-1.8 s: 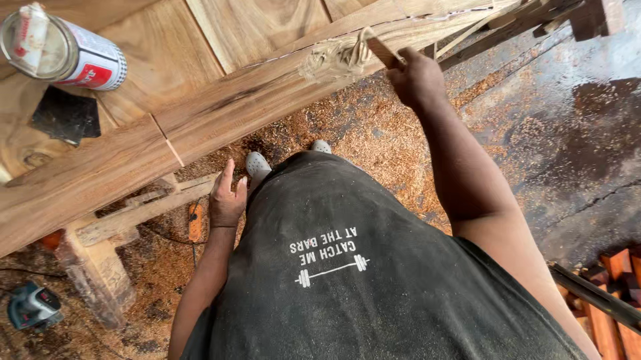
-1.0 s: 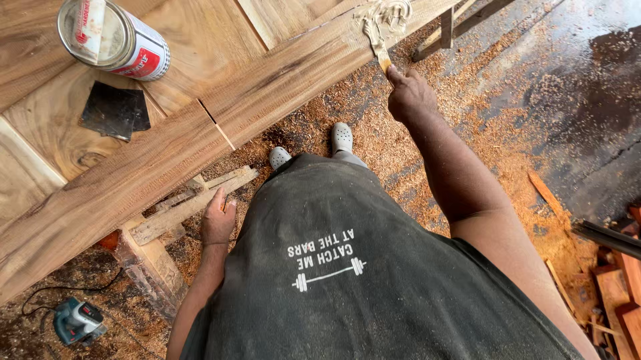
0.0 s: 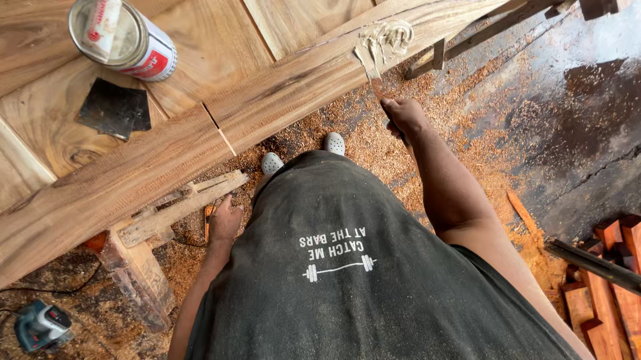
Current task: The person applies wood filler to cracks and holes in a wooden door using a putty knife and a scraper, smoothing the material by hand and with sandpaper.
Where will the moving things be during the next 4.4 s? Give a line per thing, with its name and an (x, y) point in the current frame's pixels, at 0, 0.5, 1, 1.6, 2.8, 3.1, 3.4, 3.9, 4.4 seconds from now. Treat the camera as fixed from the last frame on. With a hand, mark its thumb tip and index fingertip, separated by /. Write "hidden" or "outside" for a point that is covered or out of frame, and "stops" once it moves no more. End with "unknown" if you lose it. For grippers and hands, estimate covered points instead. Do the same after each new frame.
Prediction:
long wooden mixing stick: (386, 100) (389, 106) (386, 109) (48, 127) (22, 166) stops
stained dark metal scraper: (110, 108) (110, 108) (110, 108) (110, 108) (32, 140) (144, 129) (211, 110) (312, 74) (336, 81)
dark metal scraper: (122, 108) (122, 108) (122, 108) (122, 108) (20, 144) (134, 133) (206, 110) (320, 73) (412, 35)
left hand: (241, 208)/(227, 196) (228, 226)/(219, 213) (230, 209)/(221, 199) (137, 159)/(140, 161) (136, 172)/(110, 171) (160, 154)/(166, 151) (211, 133)/(220, 130) (312, 96)/(305, 93) (332, 93)/(331, 82)
right hand: (384, 102)/(385, 116) (390, 84)/(375, 99) (387, 96)/(380, 119) (123, 124)/(130, 106) (49, 124)/(66, 115) (152, 125)/(154, 126) (225, 92)/(220, 94) (323, 66)/(326, 80) (425, 49)/(409, 33)

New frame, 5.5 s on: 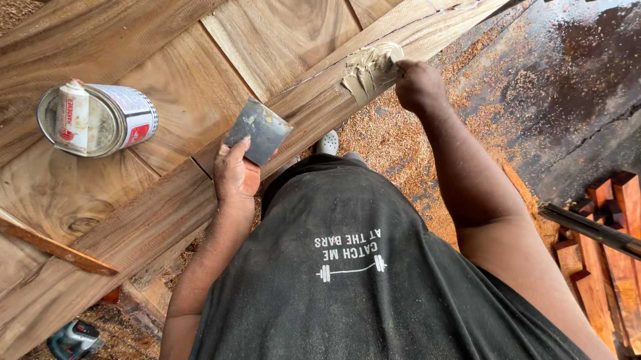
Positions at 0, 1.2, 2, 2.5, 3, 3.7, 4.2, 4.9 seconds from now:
stained dark metal scraper: (257, 132) (355, 113) (282, 119) (286, 109) (329, 87) (350, 80) (388, 71) (477, 71)
dark metal scraper: (393, 66) (403, 108) (379, 69) (417, 77) (446, 69) (470, 55) (446, 56) (541, 63)
left hand: (246, 137)/(245, 124) (343, 117)/(342, 97) (273, 126)/(267, 105) (278, 118)/(274, 96) (319, 96)/(317, 77) (342, 84)/(339, 67) (376, 70)/(376, 52) (470, 72)/(470, 44)
right hand: (400, 74)/(398, 67) (415, 124)/(399, 113) (392, 71)/(382, 65) (422, 75)/(414, 68) (453, 69)/(441, 63) (476, 53)/(466, 48) (451, 67)/(438, 53) (525, 81)/(541, 62)

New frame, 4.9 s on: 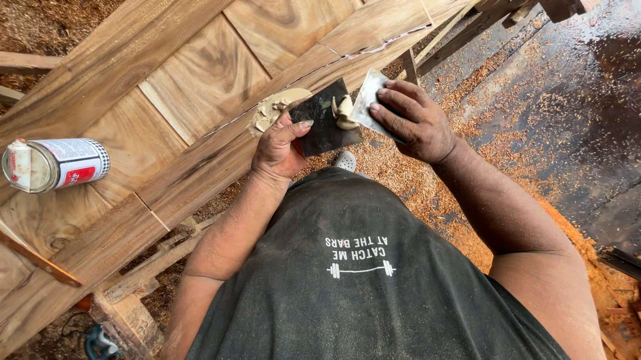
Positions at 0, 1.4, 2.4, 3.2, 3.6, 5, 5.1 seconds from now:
stained dark metal scraper: (325, 118) (333, 106) outside outside outside outside outside
dark metal scraper: (377, 104) (386, 111) (491, 43) (481, 15) (472, 12) (464, 28) (463, 31)
left hand: (307, 124)/(311, 94) (312, 115)/(331, 87) (342, 7)/(334, 8) outside outside outside outside
right hand: (378, 121)/(370, 106) (410, 109)/(393, 101) (522, 52)/(495, 32) (476, 43)/(484, 10) (448, 35)/(474, 3) (428, 51)/(468, 16) (432, 57)/(466, 18)

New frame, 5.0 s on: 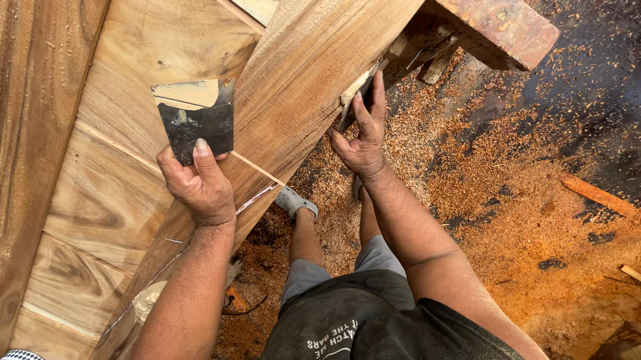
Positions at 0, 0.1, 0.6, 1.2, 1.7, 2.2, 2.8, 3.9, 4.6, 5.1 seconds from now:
stained dark metal scraper: (196, 119) (197, 122) (199, 112) (199, 89) (190, 95) (178, 102) (182, 93) (163, 94) (175, 103) (159, 99)
dark metal scraper: (359, 98) (360, 101) (393, 117) (334, 45) (293, 106) (294, 131) (295, 137) (355, 107) (370, 201) (341, 106)
left hand: (199, 143)/(185, 138) (199, 142)/(186, 136) (200, 135)/(188, 128) (201, 111)/(186, 103) (186, 112)/(175, 105) (176, 111)/(161, 105) (179, 109)/(166, 102) (169, 119)/(158, 112) (180, 123)/(167, 116) (165, 119)/(146, 113)
right hand: (328, 128)/(351, 99) (335, 133)/(352, 100) (402, 122)/(394, 115) (326, 68)/(336, 68) (302, 104)/(312, 107) (304, 155)/(291, 134) (308, 156)/(295, 141) (393, 116)/(369, 95) (417, 230)/(352, 172) (333, 142)/(343, 96)

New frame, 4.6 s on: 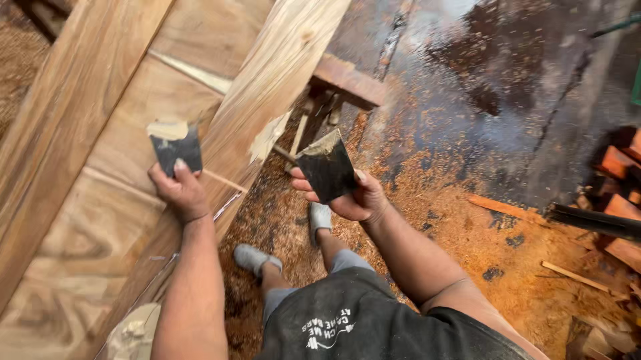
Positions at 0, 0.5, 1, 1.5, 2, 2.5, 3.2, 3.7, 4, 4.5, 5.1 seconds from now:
stained dark metal scraper: (175, 148) (164, 145) (166, 144) (167, 141) (168, 140) (166, 142) (174, 140) (161, 230) (145, 329) outside outside
dark metal scraper: (327, 167) (299, 128) (295, 116) (292, 113) (291, 112) (300, 117) (283, 133) (278, 150) (227, 219) (155, 315) (247, 179)
left hand: (180, 163)/(169, 159) (169, 159)/(154, 158) (171, 158)/(155, 156) (173, 157)/(156, 155) (173, 155)/(158, 154) (171, 156)/(156, 155) (178, 156)/(169, 154) (161, 248)/(148, 244) (151, 350)/(145, 345) outside outside
right hand: (361, 173)/(312, 156) (299, 158)/(297, 119) (291, 147)/(293, 107) (286, 140)/(285, 108) (281, 145)/(285, 105) (292, 149)/(294, 109) (285, 152)/(284, 125) (281, 176)/(281, 141) (236, 240)/(222, 206) (183, 324)/(153, 314) (260, 199)/(257, 169)

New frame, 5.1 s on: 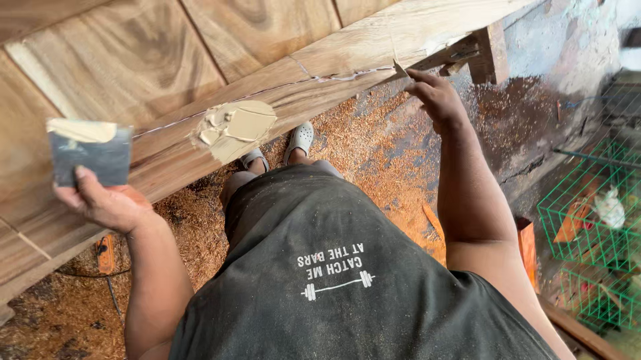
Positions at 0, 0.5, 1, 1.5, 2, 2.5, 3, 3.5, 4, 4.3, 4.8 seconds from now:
stained dark metal scraper: (90, 153) (108, 135) (124, 122) (138, 116) (137, 102) (150, 93) (151, 96) (134, 117) (144, 103) (144, 101) (159, 101)
dark metal scraper: (403, 70) (400, 75) (416, 60) (398, 65) (432, 60) (399, 56) (375, 72) (386, 64) (357, 74) (430, 37) (452, 34)
left hand: (83, 169)/(75, 165) (99, 151)/(86, 145) (116, 139)/(103, 132) (127, 130)/(118, 125) (129, 118)/(120, 112) (138, 106)/(131, 102) (137, 115)/(129, 109) (118, 130)/(113, 125) (127, 124)/(124, 121) (125, 117)/(121, 112) (140, 114)/(138, 112)
right hand: (409, 88)/(406, 72) (399, 89)/(402, 69) (415, 84)/(405, 55) (410, 67)/(398, 66) (427, 65)/(424, 59) (407, 63)/(399, 63) (390, 80)/(378, 80) (402, 55)/(394, 56) (374, 74)/(364, 72) (439, 38)/(432, 40) (464, 41)/(454, 35)

